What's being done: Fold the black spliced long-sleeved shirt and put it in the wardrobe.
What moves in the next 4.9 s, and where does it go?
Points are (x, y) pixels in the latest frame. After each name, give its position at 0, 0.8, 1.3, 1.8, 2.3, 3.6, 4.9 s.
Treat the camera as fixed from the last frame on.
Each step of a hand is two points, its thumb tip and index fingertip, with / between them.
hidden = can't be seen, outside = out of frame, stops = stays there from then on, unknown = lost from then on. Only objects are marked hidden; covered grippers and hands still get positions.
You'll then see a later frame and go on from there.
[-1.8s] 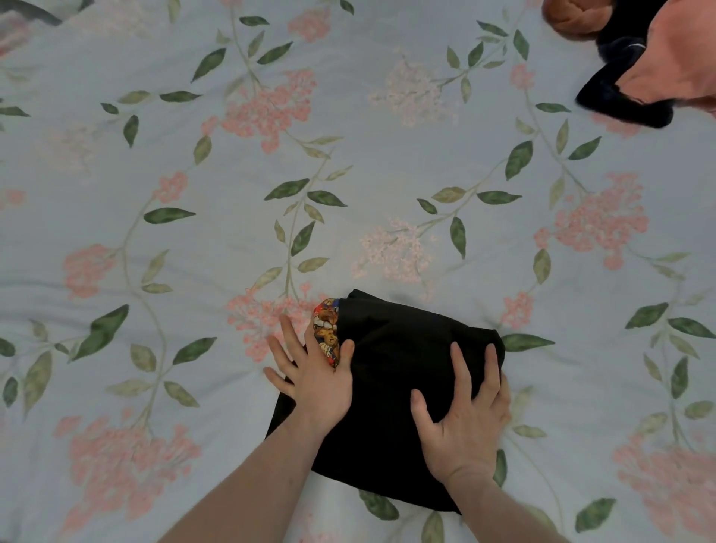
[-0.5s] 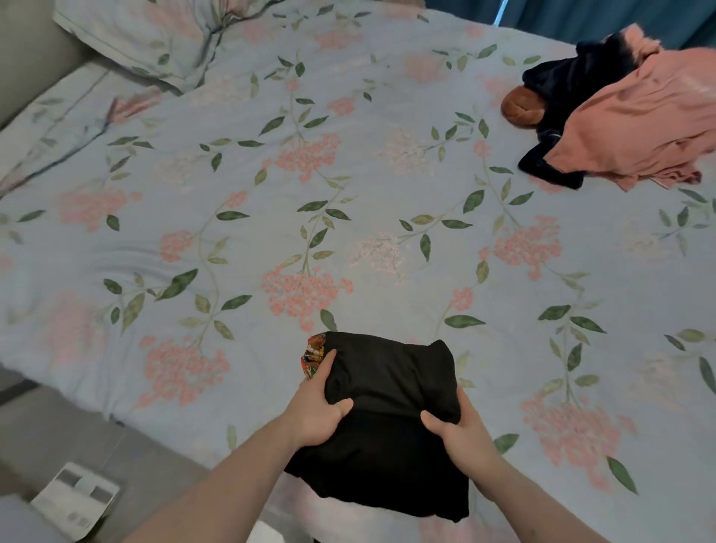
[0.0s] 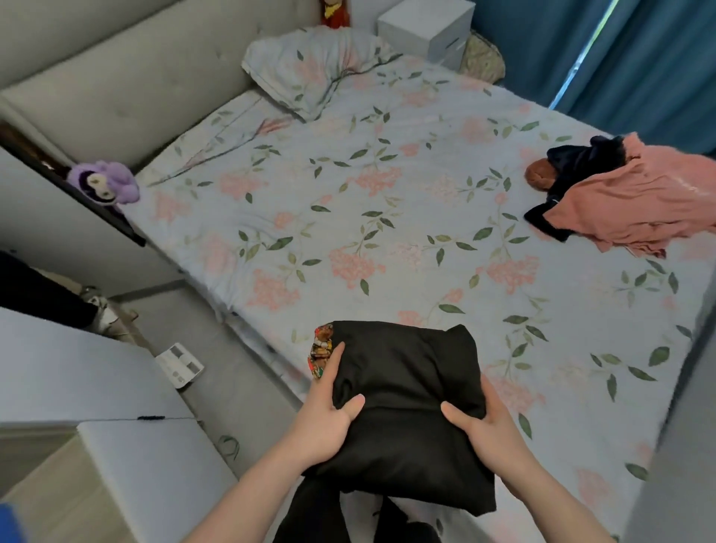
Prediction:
black shirt with colorful patterned panel: (401, 412) (139, 440) (69, 307) outside outside outside outside
left hand: (364, 391)/(345, 336) (77, 422)/outside (2, 287)/outside outside outside outside outside
right hand: (442, 403)/(457, 364) (201, 389)/(224, 307) (132, 265)/(154, 196) outside outside outside outside

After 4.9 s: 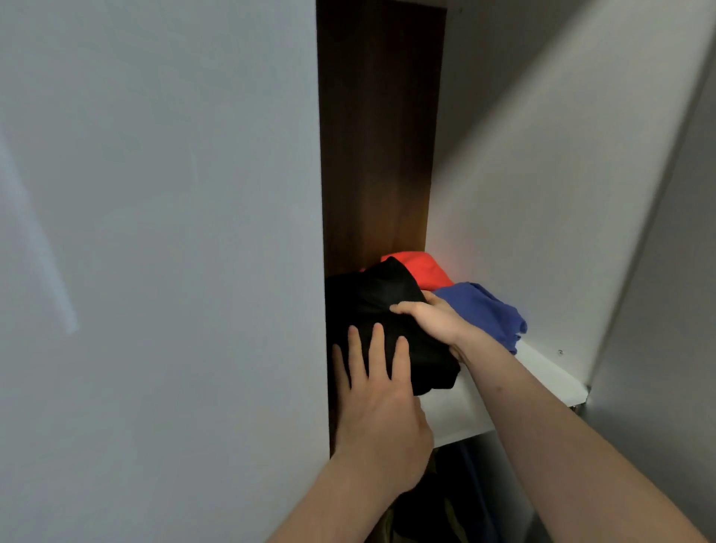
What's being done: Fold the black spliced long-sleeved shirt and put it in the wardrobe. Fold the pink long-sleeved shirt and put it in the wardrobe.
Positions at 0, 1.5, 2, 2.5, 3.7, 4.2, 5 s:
black shirt with colorful patterned panel: (380, 319) (383, 343) (383, 343) (383, 343) hidden hidden hidden
left hand: (417, 395)/(400, 326) (441, 442)/(459, 373) outside outside unknown
right hand: (392, 306)/(398, 301) (496, 380)/(497, 350) outside/(563, 540) outside unknown

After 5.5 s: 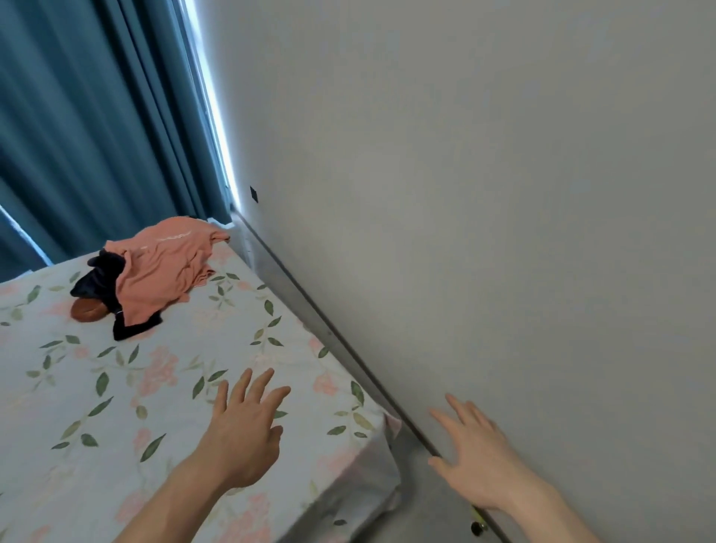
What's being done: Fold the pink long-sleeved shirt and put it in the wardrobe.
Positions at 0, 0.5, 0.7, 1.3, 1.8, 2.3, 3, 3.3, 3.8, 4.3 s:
left hand: (279, 413)/(286, 373) (290, 383)/(280, 350) (277, 357)/(267, 328) (232, 330)/(211, 314) (229, 286)/(203, 276) (222, 283)/(195, 276) (186, 240)/(166, 239) (192, 238)/(172, 237) (193, 234)/(176, 236) (181, 224)/(175, 232)
right hand: (428, 451)/(430, 398) (426, 358)/(410, 325) (399, 335)/(385, 308) (309, 286)/(289, 275) (273, 256)/(248, 254) (268, 244)/(242, 244) (230, 216)/(214, 219) (229, 206)/(211, 208) (224, 197)/(209, 198) (198, 187)/(189, 193)

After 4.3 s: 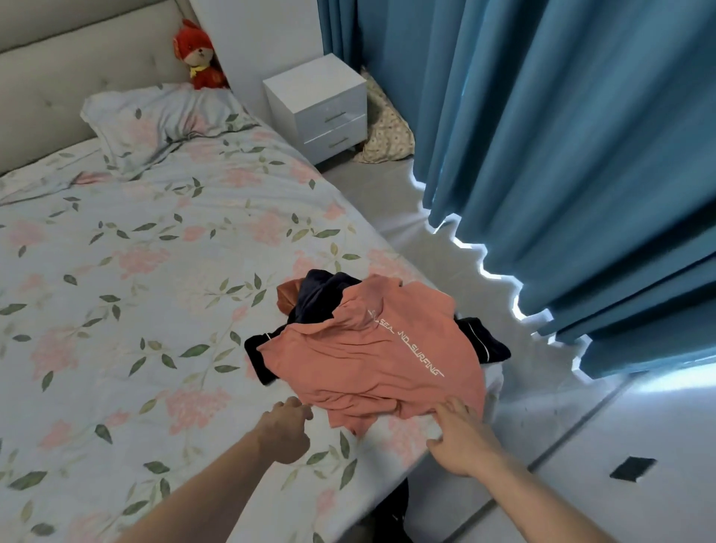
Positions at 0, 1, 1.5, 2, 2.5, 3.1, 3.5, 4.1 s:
pink long-sleeved shirt: (375, 353) (382, 350) (384, 360) (319, 434) (240, 472) outside outside outside
left hand: (299, 436)/(309, 414) (382, 408)/(374, 396) (381, 402)/(403, 368) (222, 463)/(221, 434) (175, 535)/(165, 511) outside outside outside
right hand: (430, 441)/(433, 407) (434, 428)/(436, 398) (405, 416)/(410, 339) (320, 382)/(319, 408) (105, 493)/(87, 542) outside outside outside

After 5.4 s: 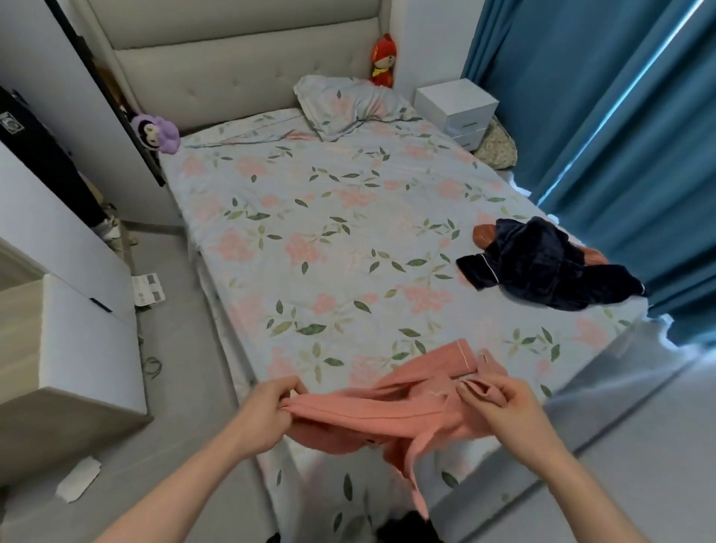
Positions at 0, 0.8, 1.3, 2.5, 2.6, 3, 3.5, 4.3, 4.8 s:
pink long-sleeved shirt: (397, 409) (349, 464) (268, 410) (211, 338) (225, 319) (267, 307) (204, 229) (202, 230) (239, 240)
left hand: (283, 415)/(305, 406) (322, 455)/(346, 452) (271, 376)/(275, 364) (208, 249)/(196, 244) (210, 232)/(200, 228) (196, 270)/(198, 270) (220, 154)/(220, 158) (234, 257)/(268, 236) (248, 204)/(239, 203)
right hand: (459, 389)/(466, 408) (345, 491)/(341, 482) (274, 390)/(278, 369) (193, 328)/(257, 267) (236, 292)/(225, 260) (296, 237)/(269, 228) (199, 211)/(233, 190) (222, 161)/(215, 148) (278, 203)/(253, 182)

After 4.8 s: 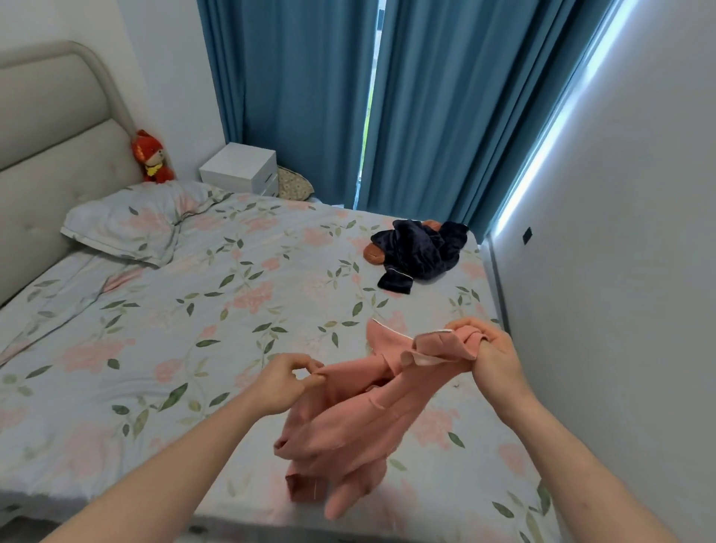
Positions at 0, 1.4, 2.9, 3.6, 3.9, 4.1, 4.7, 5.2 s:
pink long-sleeved shirt: (358, 414) (356, 336) (355, 428) (352, 425) (352, 425) (352, 419) stops
left hand: (321, 377)/(315, 384) (247, 235)/(252, 233) (285, 541)/(291, 538) (339, 474)/(344, 472) (323, 415)/(330, 416) (298, 361)/(286, 358) (283, 365)/(287, 359) (290, 394)/(281, 392)
right hand: (466, 340)/(444, 341) (489, 274)/(475, 259) (434, 526)/(439, 528) (367, 457)/(373, 422) (360, 436)/(386, 400) (350, 442)/(384, 402) stops

